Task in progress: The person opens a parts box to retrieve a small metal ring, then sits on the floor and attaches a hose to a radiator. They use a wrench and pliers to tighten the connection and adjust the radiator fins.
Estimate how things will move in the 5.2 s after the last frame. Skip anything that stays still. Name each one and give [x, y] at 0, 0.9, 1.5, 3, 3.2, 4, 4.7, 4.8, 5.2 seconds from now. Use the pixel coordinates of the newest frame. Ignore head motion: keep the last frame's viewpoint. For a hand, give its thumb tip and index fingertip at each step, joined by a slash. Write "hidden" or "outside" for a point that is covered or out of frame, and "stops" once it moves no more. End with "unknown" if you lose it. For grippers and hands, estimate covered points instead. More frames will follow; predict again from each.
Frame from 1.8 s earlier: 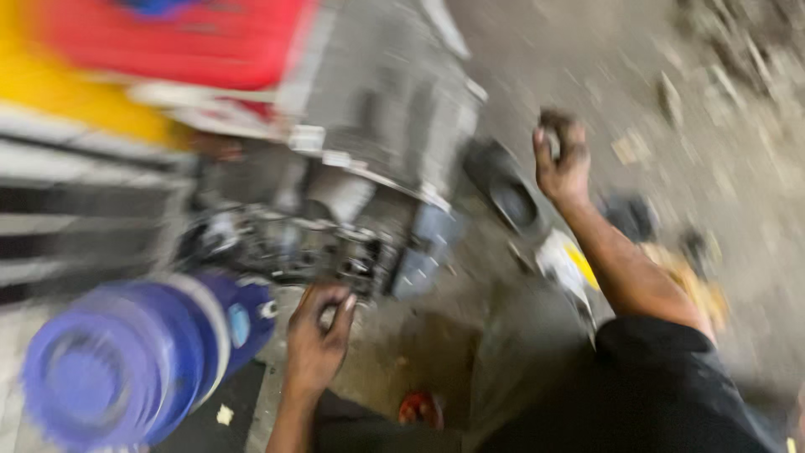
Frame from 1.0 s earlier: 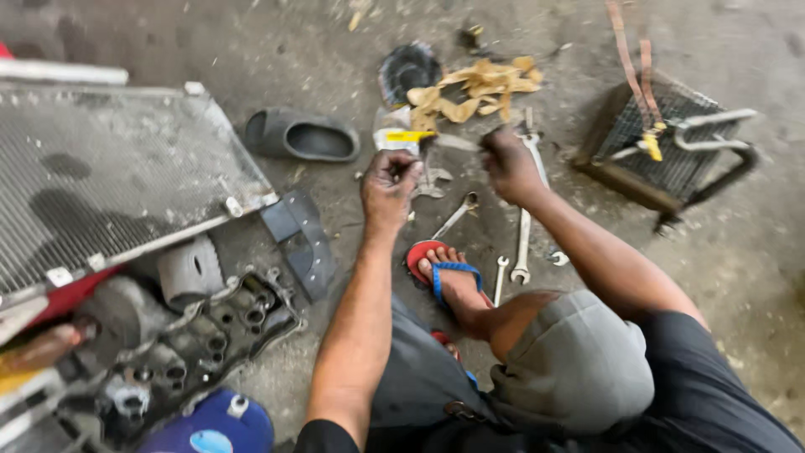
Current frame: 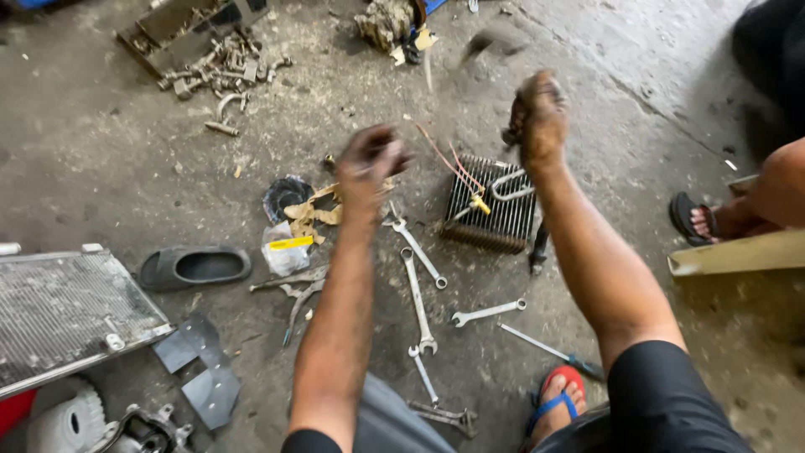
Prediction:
bent metal hose pipe with black sleeve: [509, 53] [662, 66] [740, 69] [681, 118] [695, 118] [638, 59] [488, 157] [478, 163] [510, 146]
left hand: [393, 150]/[389, 136] [525, 56]/[526, 20] [574, 73]/[570, 30] [510, 112]/[528, 94] [516, 119]/[537, 98] [526, 151]/[544, 135] [453, 72]/[448, 79] [421, 60]/[420, 65] [456, 77]/[456, 66]
right hand: [541, 74]/[522, 95] [712, 81]/[678, 91] [784, 76]/[741, 99] [735, 131]/[741, 104] [754, 135]/[771, 94] [664, 37]/[660, 59] [505, 148]/[485, 168] [519, 147]/[484, 169] [582, 134]/[543, 147]

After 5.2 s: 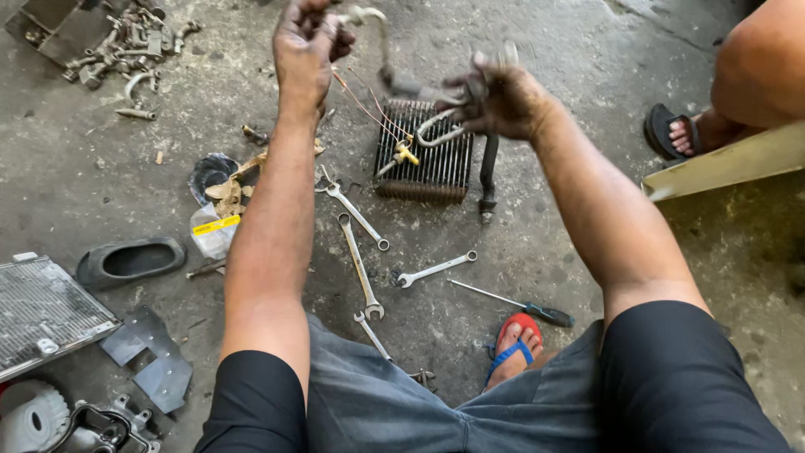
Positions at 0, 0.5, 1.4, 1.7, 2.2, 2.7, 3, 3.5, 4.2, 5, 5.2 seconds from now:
bent metal hose pipe with black sleeve: [405, 86] [535, 49] [545, 114] [537, 107] [480, 142] [468, 141] [461, 134] [461, 129] [462, 129] stops
left hand: [332, 14]/[329, 0] [427, 113]/[422, 95] [413, 141]/[404, 132] [420, 152]/[411, 144] [437, 161]/[429, 154] [451, 161]/[435, 162] [437, 151]/[425, 153] [440, 146]/[427, 145] [441, 145]/[433, 144] stops
right hand: [472, 63]/[442, 83] [570, 89]/[561, 81] [562, 148]/[554, 135] [552, 142]/[545, 134] [518, 135]/[510, 129] [516, 136]/[509, 131] [517, 133]/[509, 131] [517, 134]/[509, 133] [517, 131]/[513, 129] [522, 123]/[517, 120] [518, 127]/[517, 128]

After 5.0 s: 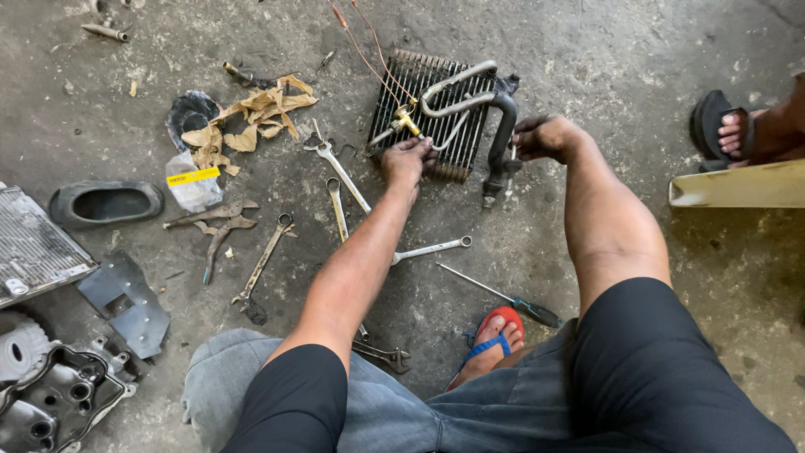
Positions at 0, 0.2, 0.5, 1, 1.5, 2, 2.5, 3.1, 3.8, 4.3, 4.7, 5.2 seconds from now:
left hand: [425, 142]/[425, 140] [426, 141]/[424, 140] [442, 135]/[439, 138] [459, 138]/[459, 137] [463, 135]/[459, 136] [455, 133]/[445, 134] [448, 126]/[444, 131] [453, 127]/[442, 132] [451, 125]/[434, 132] [448, 129]/[439, 136] [450, 124]/[442, 132] [445, 130]/[434, 137]
right hand: [518, 140]/[514, 133] [514, 145]/[512, 143] [470, 151]/[473, 141] [464, 148]/[462, 138] [464, 146]/[465, 135] [462, 149]/[466, 134] [459, 149]/[466, 137] stops

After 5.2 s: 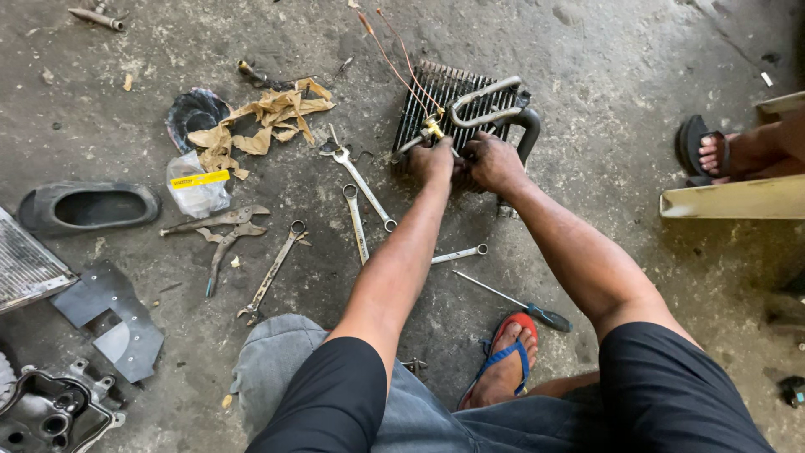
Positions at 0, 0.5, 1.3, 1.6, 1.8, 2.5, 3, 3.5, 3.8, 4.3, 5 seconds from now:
bent metal hose pipe with black sleeve: [455, 154] [456, 153] [456, 156] [456, 156] [459, 159] [460, 158] [461, 156] [461, 154] [460, 153] [461, 156] [476, 162]
right hand: [468, 160]/[466, 152] [463, 162]/[466, 153] [464, 166]/[466, 154] [467, 166]/[466, 155] [476, 165]/[466, 153] [471, 161]/[465, 153] [474, 161]/[468, 153] [477, 163]/[467, 155] [473, 162]/[465, 155] [471, 159]/[462, 152] [483, 157]/[484, 140]

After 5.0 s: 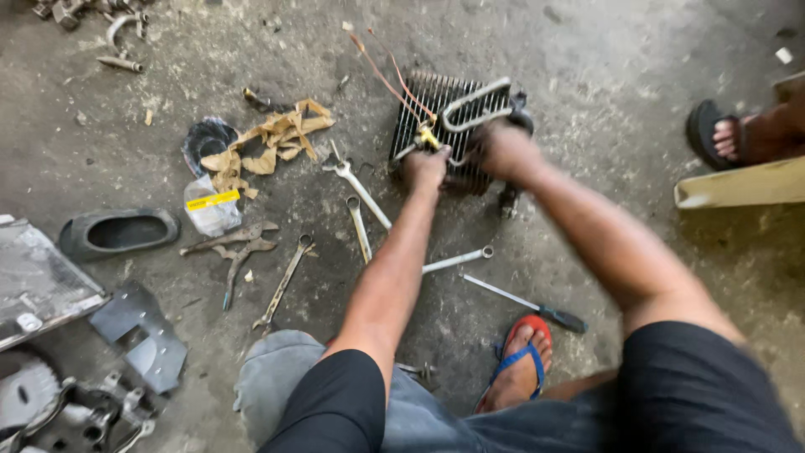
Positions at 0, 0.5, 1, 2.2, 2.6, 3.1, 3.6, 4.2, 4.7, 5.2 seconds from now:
bent metal hose pipe with black sleeve: [458, 160] [464, 140] [467, 160] [460, 144] stops
small finned radiator core: [447, 126] [439, 133] [436, 158] [408, 193] stops
medium combination wrench: [455, 260] [455, 260] [455, 260] [432, 270] [338, 232] [295, 292] [289, 284] [349, 295] [356, 280] [365, 260]
large combination wrench: [366, 199] [366, 199] [366, 199] [366, 199] [366, 199] [350, 198] [412, 201] [529, 122] [501, 179] [499, 189]
left hand: [449, 147]/[435, 153] [410, 163]/[396, 149] [429, 229]/[423, 205] [376, 102]/[366, 103] [391, 193]/[397, 165] [331, 211]/[334, 217] [329, 192]/[333, 200] [387, 211]/[375, 223] [438, 192]/[420, 189] [446, 181]/[427, 192]
right hand: [475, 156]/[475, 139] [497, 114]/[512, 101] [464, 111]/[471, 89] [454, 221]/[450, 209] [364, 169]/[373, 158] [373, 248]/[373, 228] [435, 201]/[429, 197] [476, 153]/[478, 148] [459, 177]/[468, 185] [463, 182]/[465, 181]

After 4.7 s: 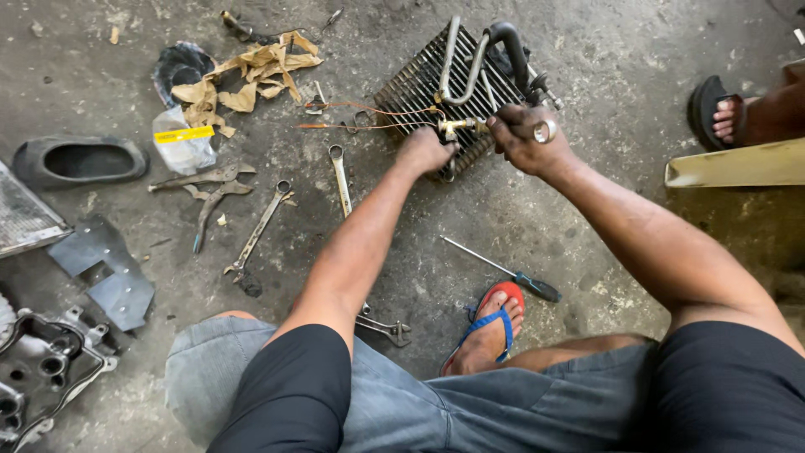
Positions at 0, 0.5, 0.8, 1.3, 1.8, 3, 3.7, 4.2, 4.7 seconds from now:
small finned radiator core: [450, 96] [450, 96] [475, 81] [476, 71] [468, 84] [444, 81] stops
large combination wrench: [528, 130] [524, 141] [515, 144] [513, 150] [517, 120] [617, 57] [512, 24] hidden hidden
locking pliers: [213, 189] [213, 189] [213, 189] [213, 189] [213, 189] [213, 189] [175, 159] [191, 154] [298, 50]
left hand: [456, 147]/[437, 144] [467, 136]/[444, 146] [499, 36]/[482, 16] [493, 39]/[491, 34] [494, 42]/[492, 39] [422, 12]/outside [200, 181]/[188, 170] [217, 174]/[180, 166] [294, 36]/[293, 34]
right hand: [490, 119]/[496, 130] [491, 127]/[492, 129] [491, 136]/[493, 129] [496, 143]/[493, 124] [493, 119]/[492, 113] [606, 29]/[610, 34] outside/[547, 7] unknown

